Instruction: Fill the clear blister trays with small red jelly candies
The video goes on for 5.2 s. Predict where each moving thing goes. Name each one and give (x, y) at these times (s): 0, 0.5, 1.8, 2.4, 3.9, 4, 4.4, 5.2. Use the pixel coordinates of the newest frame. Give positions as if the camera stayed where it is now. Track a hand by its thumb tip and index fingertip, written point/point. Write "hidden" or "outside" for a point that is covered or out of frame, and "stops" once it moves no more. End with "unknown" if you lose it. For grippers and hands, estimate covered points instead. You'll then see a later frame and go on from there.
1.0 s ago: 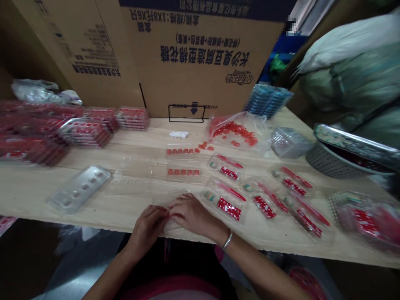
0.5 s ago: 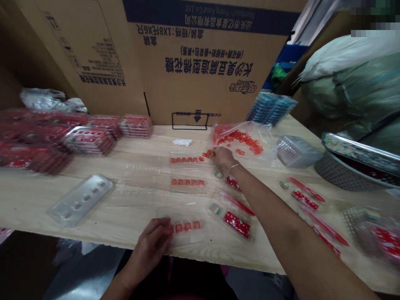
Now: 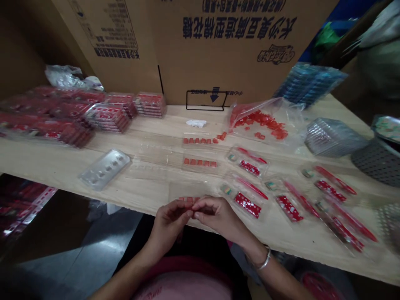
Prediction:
clear blister tray with red candies: (189, 197) (189, 197) (189, 197) (189, 198) (189, 159) (188, 156) (190, 148) (190, 148)
small red jelly candy: (191, 209) (186, 226) (174, 221) hidden hidden hidden hidden hidden
empty clear blister tray: (152, 158) (152, 158) (152, 158) (152, 158) hidden (160, 192) (192, 188) (200, 184)
left hand: (193, 212)/(194, 208) (187, 230)/(188, 229) (177, 220)/(172, 223) (170, 201)/(175, 201) unknown
right hand: (193, 217)/(190, 214) (191, 229)/(192, 233) (175, 226)/(179, 224) (173, 202)/(172, 205) (178, 165)/(179, 154) (175, 162)/(177, 150) (207, 137)/(205, 134) (228, 127)/(230, 125)

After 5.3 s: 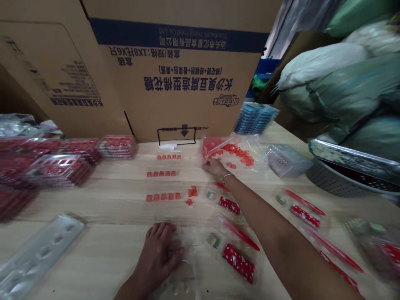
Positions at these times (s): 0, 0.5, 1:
handful of red jelly candies: (193, 192) (177, 196) (160, 200)
left hand: (180, 250)/(178, 236) (195, 192)/(200, 192) (154, 199)/(159, 197)
right hand: (201, 164)/(203, 161) (206, 165)/(207, 163) (226, 166)/(227, 162)

